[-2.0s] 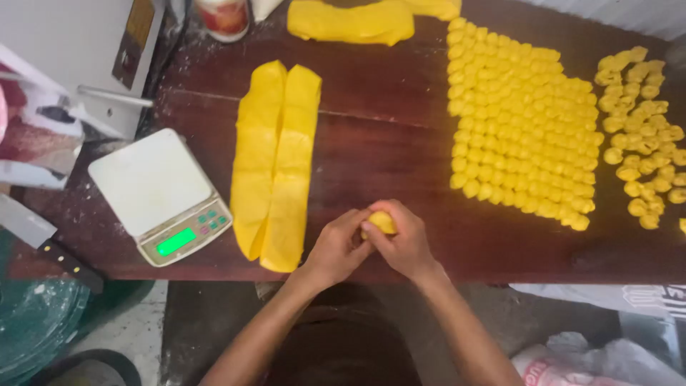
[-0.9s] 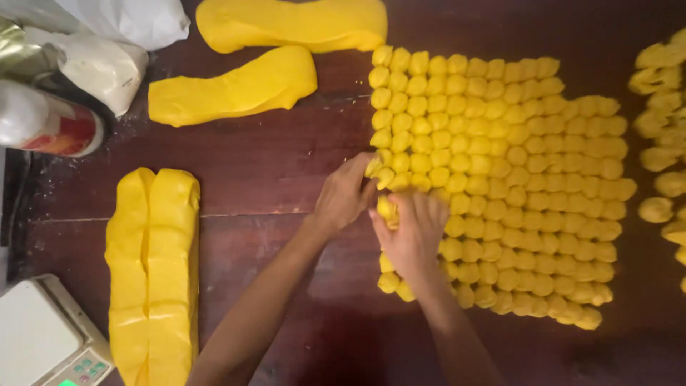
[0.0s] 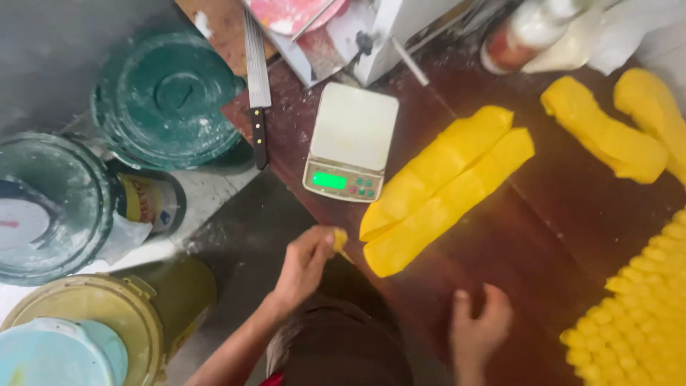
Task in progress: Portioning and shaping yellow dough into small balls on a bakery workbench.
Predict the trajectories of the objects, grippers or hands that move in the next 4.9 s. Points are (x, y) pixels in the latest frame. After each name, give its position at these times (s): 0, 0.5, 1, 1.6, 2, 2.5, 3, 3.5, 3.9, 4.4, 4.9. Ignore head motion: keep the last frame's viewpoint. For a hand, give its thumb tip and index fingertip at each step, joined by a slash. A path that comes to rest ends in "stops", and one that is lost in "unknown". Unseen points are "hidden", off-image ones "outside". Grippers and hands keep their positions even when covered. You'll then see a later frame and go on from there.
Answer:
small yellow dough lump: (339, 240) (341, 271) (291, 240) (256, 163) (240, 276) (277, 212) (324, 136) (339, 186) (349, 179) (349, 170) (293, 177)
black-handled kitchen knife: (258, 94) (258, 94) (258, 94) (261, 100) (259, 209) (374, 277) (420, 166) (489, 219) (508, 193) (507, 190) (454, 241)
white digital kitchen scale: (350, 142) (350, 142) (350, 142) (350, 142) (350, 142) (350, 142) (370, 153) (371, 174) (376, 168) (368, 162) (368, 162)
left hand: (335, 242)/(343, 238) (357, 277)/(346, 275) (307, 244)/(289, 237) (269, 169)/(253, 161) (254, 293)/(260, 274) (289, 223)/(282, 206) (335, 149)/(333, 127) (344, 198)/(349, 181) (354, 189)/(361, 175) (356, 182)/(360, 168) (300, 187)/(304, 174)
right hand: (464, 294)/(488, 288) (446, 299)/(455, 285) (451, 260)/(452, 246) (343, 216)/(349, 202) (268, 227)/(268, 214) (344, 305)/(354, 291) (398, 181)/(402, 180) (461, 241)/(476, 239) (490, 222)/(520, 201) (483, 224)/(516, 197) (440, 269)/(470, 241)

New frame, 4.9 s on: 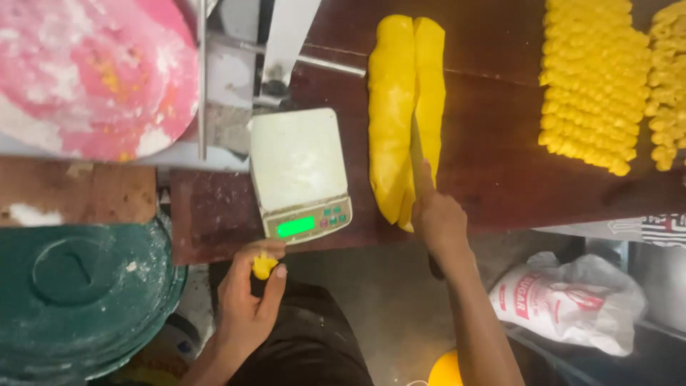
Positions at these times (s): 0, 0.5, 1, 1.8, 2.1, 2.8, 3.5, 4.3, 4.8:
small yellow dough lump: (264, 265) (223, 363) (232, 318) (228, 258) (342, 228) (378, 238) (404, 232) (434, 233) (479, 245)
black-handled kitchen knife: (419, 172) (417, 234) (326, 328) (132, 220) stops
long yellow dough strip: (430, 123) (430, 123) (430, 123) (430, 123) (430, 123) (405, 141) (446, 157) (499, 209) (527, 215)
left hand: (280, 266)/(270, 252) (241, 362)/(238, 343) (235, 328)/(238, 313) (225, 272)/(226, 252) (340, 236)/(342, 225) (381, 235)/(376, 230) (421, 224)/(401, 211) (432, 243)/(445, 216) (480, 247)/(477, 238)
right hand: (424, 199)/(428, 159) (411, 263)/(422, 228) (353, 375)/(349, 343) (264, 275)/(250, 263) (467, 170)/(466, 162) (417, 32)/(413, 27) (500, 169)/(497, 146) (555, 234)/(555, 228) (504, 260)/(499, 242)

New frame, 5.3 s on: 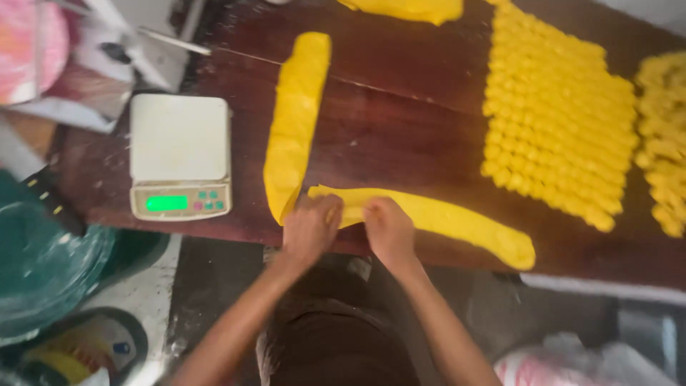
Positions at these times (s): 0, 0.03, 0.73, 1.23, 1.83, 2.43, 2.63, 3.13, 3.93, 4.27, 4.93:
long yellow dough strip: (422, 212) (424, 212) (450, 216) (430, 215) (423, 215) (447, 207) (434, 207) (382, 194) (438, 217) (408, 195) (422, 188)
left hand: (343, 210)/(341, 207) (342, 205)/(340, 202) (420, 244)/(417, 204) (458, 267)/(465, 222) (458, 270)/(475, 219) (498, 254)/(508, 212) (459, 253)/(461, 207) (343, 216)/(345, 179) (378, 269)/(370, 228) (342, 258)/(332, 217) (398, 231)/(390, 201)
right hand: (372, 213)/(375, 208) (366, 209)/(370, 204) (532, 253)/(559, 248) (534, 249)/(549, 239) (468, 241)/(482, 215) (493, 245)/(515, 218) (469, 239)/(487, 213) (353, 225)/(372, 193) (365, 212)/(372, 182) (313, 166)/(330, 129) (379, 146)/(406, 116)

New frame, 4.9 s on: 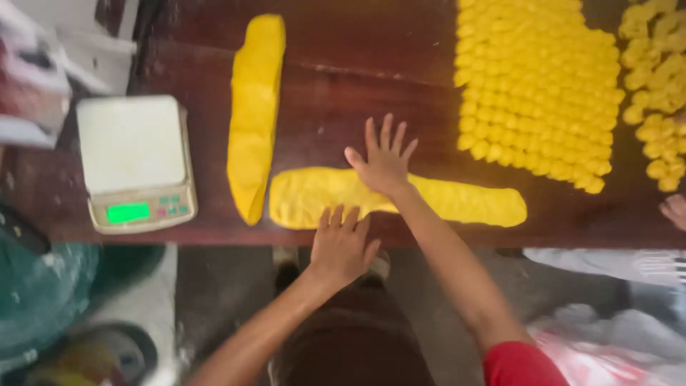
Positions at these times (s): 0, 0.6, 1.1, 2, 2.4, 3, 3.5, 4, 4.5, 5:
long yellow dough strip: (397, 197) (399, 210) (382, 197) (411, 206) (378, 199) (392, 207) (376, 196) (366, 184) (372, 194) (368, 185)
left hand: (376, 246)/(365, 214) (414, 248)/(409, 228) (441, 260)/(450, 217) (514, 260)/(512, 220) (482, 256)/(499, 213) (485, 212)/(485, 186) (467, 209)/(465, 184) (441, 216)/(434, 189) (421, 195)/(414, 164) (396, 187)/(395, 151)
right hand: (348, 157)/(372, 123) (396, 164)/(419, 137) (434, 157)/(460, 127) (508, 158)/(510, 137) (483, 252)/(502, 224) (492, 207)/(506, 188) (501, 193)/(503, 187) (475, 189)/(475, 190) (446, 173)/(448, 178) (425, 174)/(426, 164)

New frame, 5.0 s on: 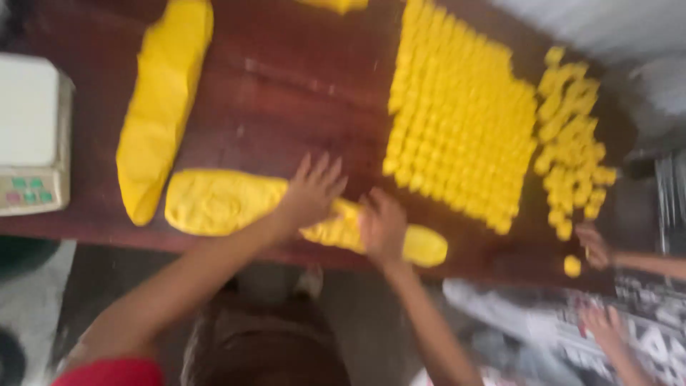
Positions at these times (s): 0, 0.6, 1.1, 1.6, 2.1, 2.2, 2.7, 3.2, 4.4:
long yellow dough strip: (305, 212) (325, 233) (277, 202) (302, 229) (300, 220) (293, 224) (269, 213) (285, 206) (303, 216)
left hand: (336, 218)/(342, 182) (322, 241)/(319, 208) (274, 214)/(276, 182) (256, 201)/(253, 158) (227, 208)/(221, 164) (227, 218)/(215, 174) (211, 210)/(200, 166) (210, 202)/(201, 164) (237, 201)/(233, 162)
right hand: (364, 213)/(367, 203) (330, 216)/(337, 217) (282, 180)/(286, 181) (264, 178)/(275, 183) (239, 180)/(254, 185) (226, 193)/(236, 189) (200, 179)/(214, 179) (188, 178)/(203, 178) (239, 184)/(255, 173)

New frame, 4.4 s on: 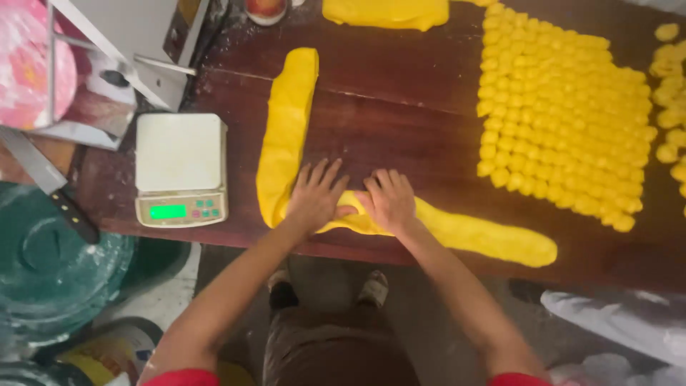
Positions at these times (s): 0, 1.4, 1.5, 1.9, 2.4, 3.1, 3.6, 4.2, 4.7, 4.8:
long yellow dough strip: (418, 218) (432, 225) (435, 222) (437, 218) (436, 224) (433, 229) (410, 228) (419, 241) (437, 235) (425, 237)
left hand: (355, 211)/(348, 177) (382, 232)/(381, 196) (418, 223)/(418, 184) (421, 220)/(421, 181) (425, 229)/(425, 207) (456, 249)/(459, 206) (453, 244)/(456, 208) (467, 258)/(465, 221) (484, 251)/(483, 220) (478, 253)/(480, 224)
right hand: (359, 195)/(371, 184) (425, 203)/(429, 207) (439, 204)/(446, 207) (432, 203)/(444, 206) (431, 218)/(445, 220) (475, 218)/(481, 213) (463, 228)/(471, 223) (477, 222)/(488, 226) (499, 227)/(510, 225) (492, 232)/(504, 230)

